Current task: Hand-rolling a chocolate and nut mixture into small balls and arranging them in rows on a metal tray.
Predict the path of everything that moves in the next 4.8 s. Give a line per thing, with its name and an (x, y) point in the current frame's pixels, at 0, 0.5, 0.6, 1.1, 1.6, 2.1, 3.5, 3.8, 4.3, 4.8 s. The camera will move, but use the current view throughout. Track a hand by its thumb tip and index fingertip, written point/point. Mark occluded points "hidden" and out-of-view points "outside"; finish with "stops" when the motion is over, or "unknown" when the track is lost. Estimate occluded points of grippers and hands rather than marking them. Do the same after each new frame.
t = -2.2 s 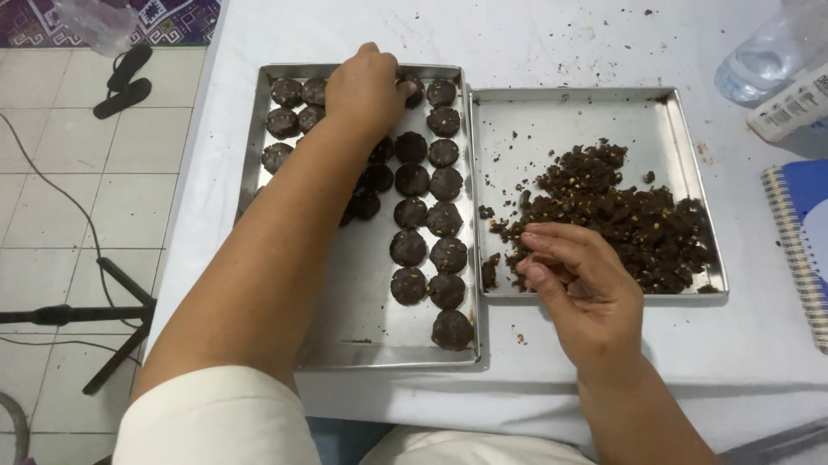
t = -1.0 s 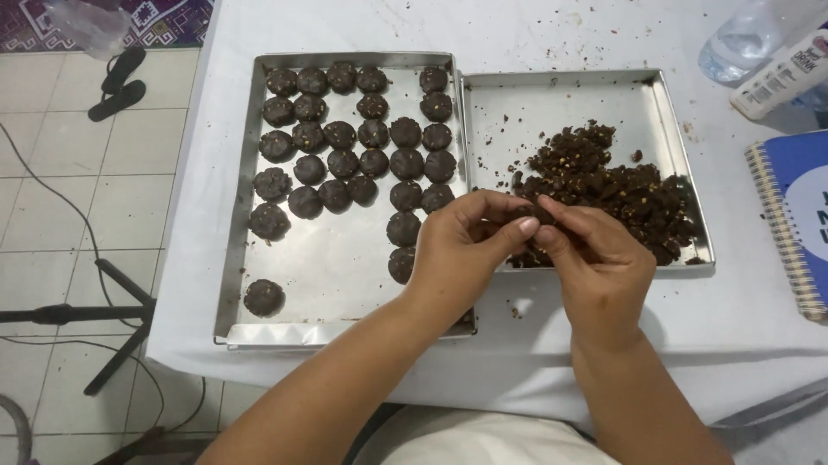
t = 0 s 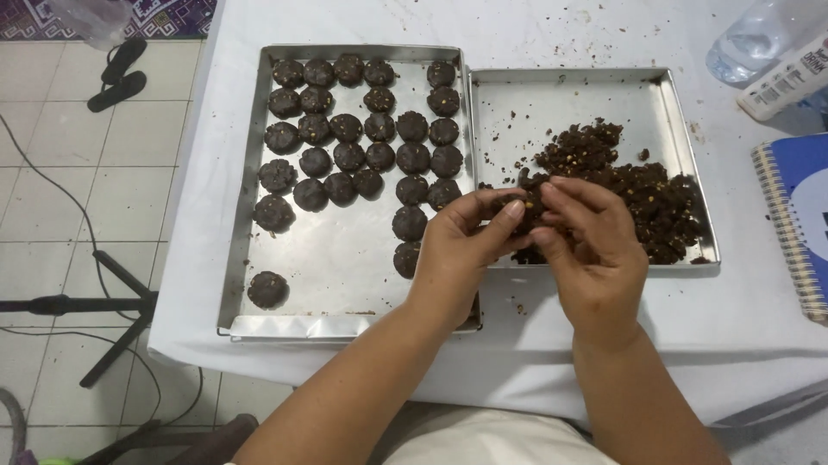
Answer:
chocolate nut dough ball: (524, 211) (519, 217) (526, 214) (526, 224) (526, 223) (533, 226) (531, 223) (525, 227) (525, 223) (518, 229)
left hand: (527, 202)/(528, 193) (537, 217)/(533, 210) (537, 212)/(531, 202) (534, 218)/(530, 205) (526, 217)/(520, 206) (548, 222)/(535, 208) (524, 222)/(521, 209) (530, 231)/(523, 210) (516, 218)/(514, 205) (514, 223)/(510, 208)
right hand: (534, 227)/(549, 190) (535, 222)/(541, 220) (544, 224)/(546, 201) (526, 230)/(538, 218) (521, 233)/(536, 206) (541, 223)/(551, 207) (530, 243)/(561, 186) (524, 242)/(543, 205) (514, 246)/(557, 184) (514, 249)/(534, 206)

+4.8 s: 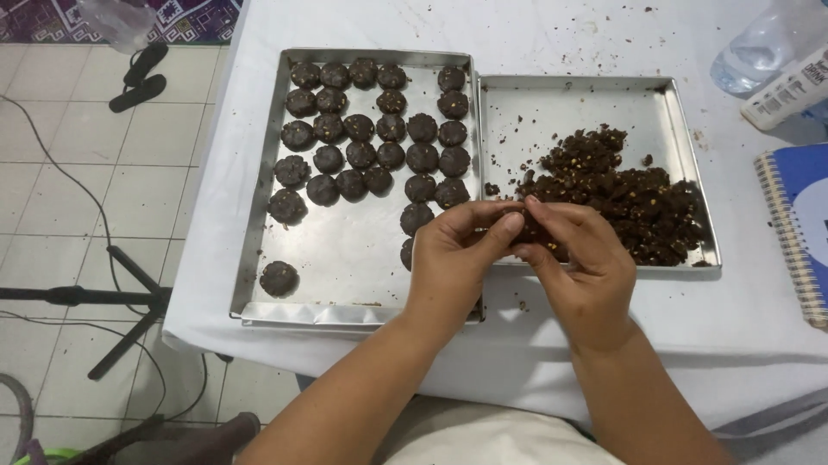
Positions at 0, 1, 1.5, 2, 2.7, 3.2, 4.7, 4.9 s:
chocolate nut dough ball: (523, 223) (527, 229) (520, 225) (522, 225) (468, 191) (404, 68) (429, 73) (429, 73)
left hand: (519, 216)/(515, 204) (524, 231)/(521, 218) (521, 226)/(518, 205) (516, 227)/(512, 211) (473, 192)/(464, 172) (414, 51)/(409, 55) (384, 45)/(395, 42) (390, 60)/(375, 69)
right hand: (519, 243)/(539, 201) (531, 240)/(543, 218) (525, 239)/(547, 203) (534, 237)/(549, 196) (566, 220)/(579, 181) (555, 223)/(567, 189) (548, 230)/(554, 192) (546, 232)/(551, 193)

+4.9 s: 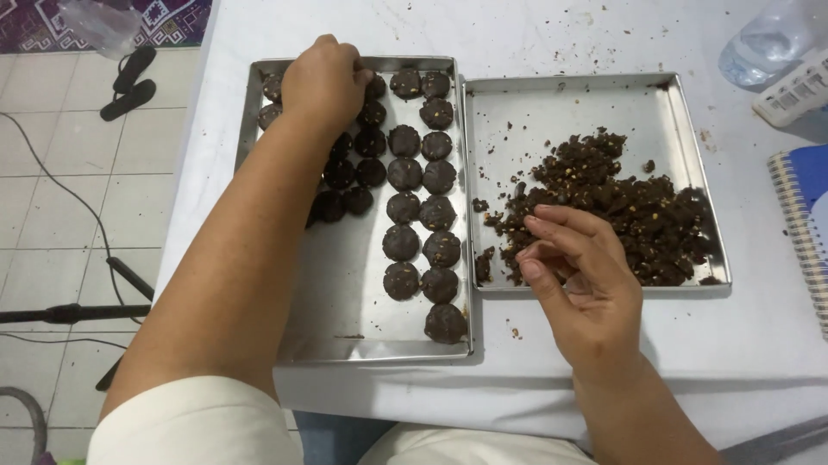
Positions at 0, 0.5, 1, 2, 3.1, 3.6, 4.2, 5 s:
chocolate nut dough ball: (373, 85) (375, 85) (539, 233) (534, 246) (526, 253) stops
left hand: (365, 69)/(350, 79) (378, 92)/(366, 71) (535, 248)/(525, 229) (538, 252)/(531, 234) (520, 257)/(517, 230) (518, 248)/(516, 233) (526, 256)/(519, 237) (524, 256)/(515, 242)
right hand: (529, 267)/(533, 226) (528, 267)/(531, 229) (534, 264)/(570, 200) (532, 263)/(558, 231) (524, 265)/(546, 226) (521, 270)/(552, 218) (533, 259)/(551, 234) (532, 259)/(544, 237)

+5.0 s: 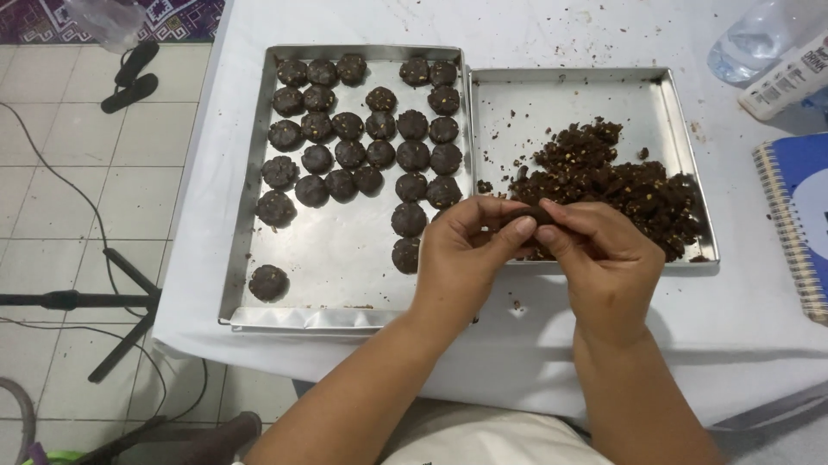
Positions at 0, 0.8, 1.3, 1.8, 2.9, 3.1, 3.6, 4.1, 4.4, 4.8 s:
chocolate nut dough ball: (529, 218) (531, 209) (535, 217) (522, 207) (518, 209) (514, 211) (379, 42) (408, 91) stops
left hand: (533, 221)/(524, 211) (539, 216)/(527, 197) (538, 220)/(529, 207) (516, 212)/(511, 195) (519, 211)/(514, 197) (512, 212)/(510, 201) (377, 38)/(374, 35) (413, 84)/(404, 76) (412, 85)/(406, 81) (348, 67)/(369, 59)
right hand: (539, 225)/(551, 204) (546, 219)/(558, 201) (539, 225)/(556, 203) (523, 235)/(550, 185) (527, 232)/(550, 187) (534, 229)/(545, 189) (554, 221)/(573, 178) (551, 227)/(565, 184) (549, 228)/(562, 185) (548, 228)/(558, 188)

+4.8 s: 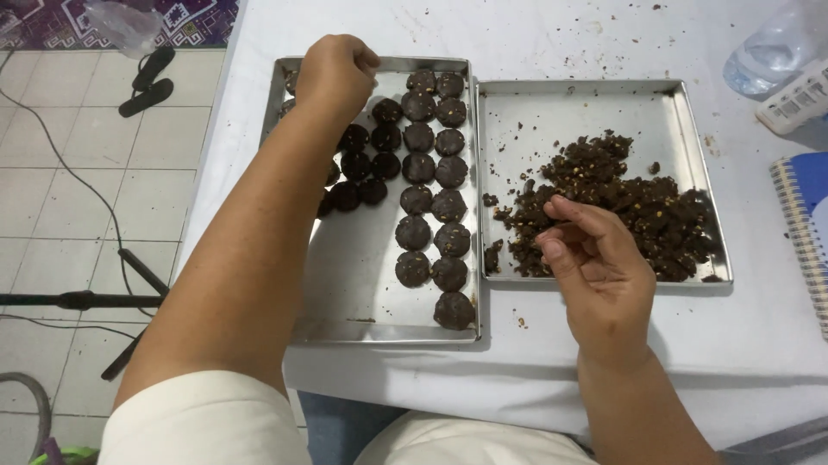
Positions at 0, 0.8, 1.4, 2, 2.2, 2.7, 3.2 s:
chocolate nut dough ball: hidden (369, 82) (509, 208) (513, 231) (505, 229) (522, 235) (527, 251)
left hand: (354, 79)/(375, 70) (365, 100)/(359, 70) (520, 229)/(522, 193) (524, 236)/(528, 217) (517, 229)/(519, 212) (519, 231)/(518, 212) (546, 253)/(542, 242)
right hand: (551, 246)/(562, 207) (546, 247)/(554, 210) (550, 240)/(569, 192) (535, 241)/(541, 227) (549, 228)/(559, 209) (524, 248)/(537, 217) (540, 252)/(550, 246)

